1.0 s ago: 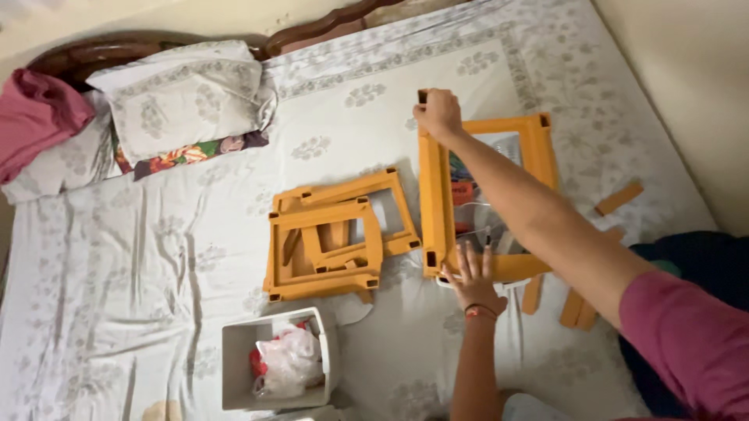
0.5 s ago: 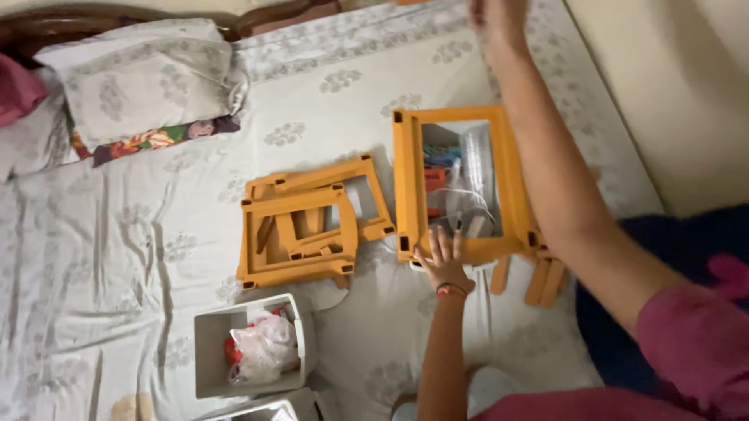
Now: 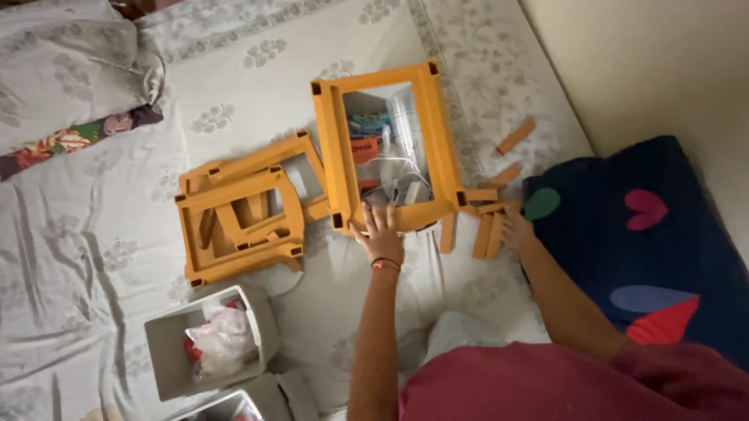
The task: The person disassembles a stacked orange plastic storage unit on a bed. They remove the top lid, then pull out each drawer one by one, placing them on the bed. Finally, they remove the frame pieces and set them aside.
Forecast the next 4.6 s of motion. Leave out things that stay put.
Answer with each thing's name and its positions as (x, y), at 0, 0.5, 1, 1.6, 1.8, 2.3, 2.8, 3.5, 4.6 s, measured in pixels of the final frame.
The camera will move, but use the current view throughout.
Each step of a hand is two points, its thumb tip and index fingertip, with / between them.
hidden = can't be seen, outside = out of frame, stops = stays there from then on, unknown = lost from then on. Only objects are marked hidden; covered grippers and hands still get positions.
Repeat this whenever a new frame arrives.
orange plastic rectangular frame: (387, 147) (398, 148) (405, 141) (406, 133) (403, 137) (399, 147) (385, 162) (414, 114) (244, 245)
left hand: (402, 235)/(389, 206) (391, 218)/(390, 214) (395, 220)/(395, 207) (403, 213)/(405, 201) (398, 222)/(384, 193) (362, 230)/(350, 213) (361, 232)/(354, 219) (350, 229)/(344, 220) (247, 275)/(242, 268)
right hand: (502, 194)/(495, 200) (469, 194)/(464, 182) (450, 213)/(462, 184) (455, 202)/(460, 187) (456, 205)/(459, 188) (372, 215)/(379, 195) (356, 198)/(359, 195) (370, 197)/(385, 182) (461, 209)/(471, 192)

